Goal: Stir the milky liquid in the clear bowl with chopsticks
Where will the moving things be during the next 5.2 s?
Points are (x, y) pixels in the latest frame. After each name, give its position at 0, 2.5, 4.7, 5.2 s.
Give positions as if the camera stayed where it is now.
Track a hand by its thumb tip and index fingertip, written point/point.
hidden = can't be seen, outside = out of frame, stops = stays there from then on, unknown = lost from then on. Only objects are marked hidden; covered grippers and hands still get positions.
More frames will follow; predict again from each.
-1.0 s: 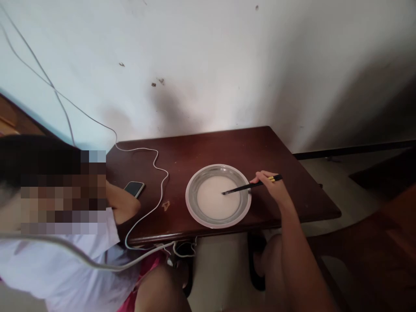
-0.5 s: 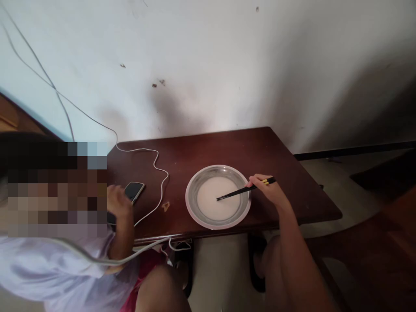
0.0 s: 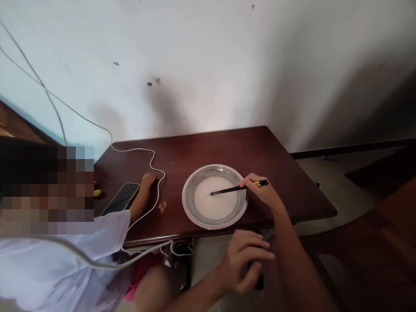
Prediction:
black chopsticks with gold bands: (239, 188) (243, 190) (239, 189) (249, 185)
left hand: (259, 267)/(275, 259) (186, 192)/(192, 194) (184, 193)/(190, 194) unknown

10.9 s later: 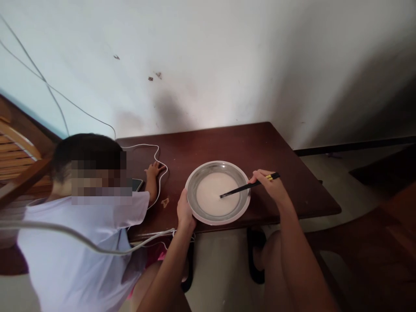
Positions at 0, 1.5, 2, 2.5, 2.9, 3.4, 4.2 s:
black chopsticks with gold bands: (250, 185) (249, 187) (243, 183) (252, 181) (254, 182) (246, 187) (241, 184)

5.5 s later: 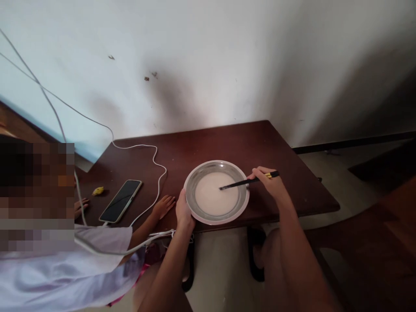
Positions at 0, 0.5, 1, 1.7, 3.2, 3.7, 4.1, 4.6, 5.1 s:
black chopsticks with gold bands: (249, 181) (242, 186) (240, 182) (238, 184) (242, 182) (248, 182) (247, 182) (240, 185) (241, 182)

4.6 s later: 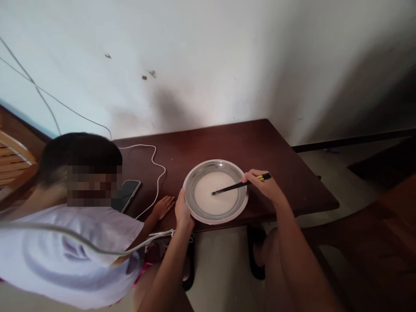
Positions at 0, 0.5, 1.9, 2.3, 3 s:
black chopsticks with gold bands: (242, 185) (243, 181) (244, 185) (247, 185) (250, 183)

